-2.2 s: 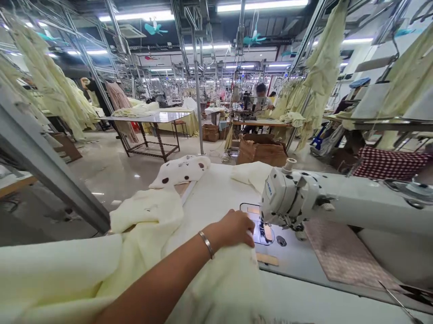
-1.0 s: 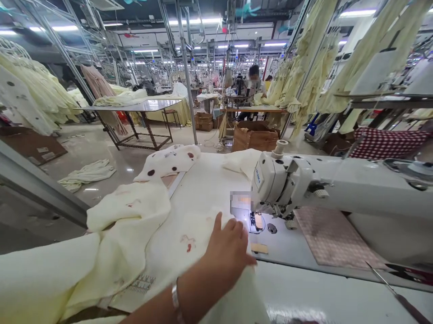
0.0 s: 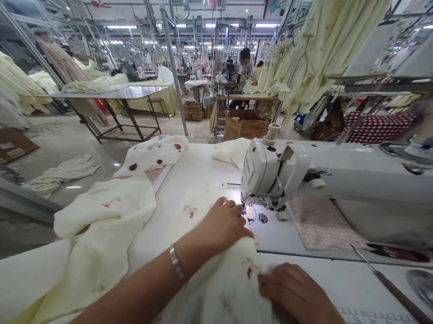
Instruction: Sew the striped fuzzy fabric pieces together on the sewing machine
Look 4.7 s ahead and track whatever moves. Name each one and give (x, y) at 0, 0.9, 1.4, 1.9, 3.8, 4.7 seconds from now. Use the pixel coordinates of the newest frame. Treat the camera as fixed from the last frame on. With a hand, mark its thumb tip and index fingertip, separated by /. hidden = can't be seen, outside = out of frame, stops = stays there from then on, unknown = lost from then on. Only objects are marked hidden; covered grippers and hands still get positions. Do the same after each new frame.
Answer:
pale yellow fuzzy garment with small red prints: (213, 270) (195, 255) (202, 233) (201, 205) outside (189, 272)
left hand: (260, 244)/(243, 235) (255, 273)/(261, 272) (259, 289)/(251, 267) (239, 226)/(240, 223) unknown

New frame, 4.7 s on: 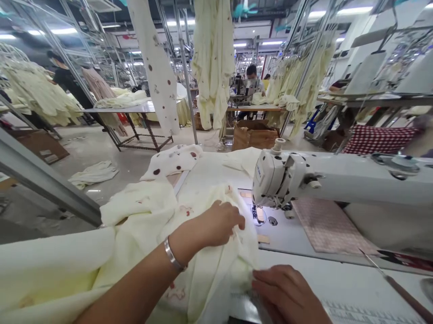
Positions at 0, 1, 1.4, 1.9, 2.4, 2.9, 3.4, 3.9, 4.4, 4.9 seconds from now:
pale yellow fuzzy garment with small red prints: (210, 261) (217, 270) (220, 266) (219, 265) (208, 247) (208, 227) (210, 223) (206, 213) (216, 227) (209, 235)
left hand: (228, 230)/(240, 231) (249, 233)/(252, 234) (248, 228)/(250, 234) (252, 233)/(249, 236) (253, 251)/(256, 246) (255, 229)/(257, 220) (253, 226)/(256, 221) (249, 205)/(247, 208) (248, 246)/(260, 237) (197, 253)/(205, 225)

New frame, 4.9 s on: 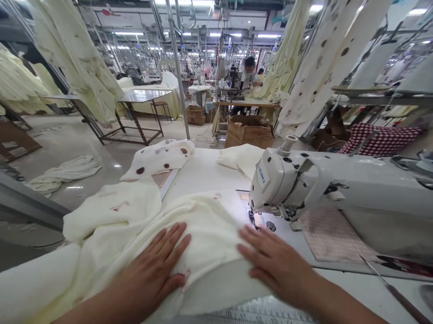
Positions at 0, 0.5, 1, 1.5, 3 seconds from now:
pale yellow fuzzy garment with small red prints: (200, 248) (189, 249) (194, 246) (194, 244) (187, 226)
left hand: (185, 269)/(195, 236) (248, 239)/(246, 242) (263, 250)/(264, 244) (255, 264)/(253, 253) (233, 263)/(235, 235)
right hand: (249, 269)/(237, 246) (263, 291)/(256, 254) (282, 236)/(278, 243) (270, 246)/(261, 246) (262, 227)/(271, 229)

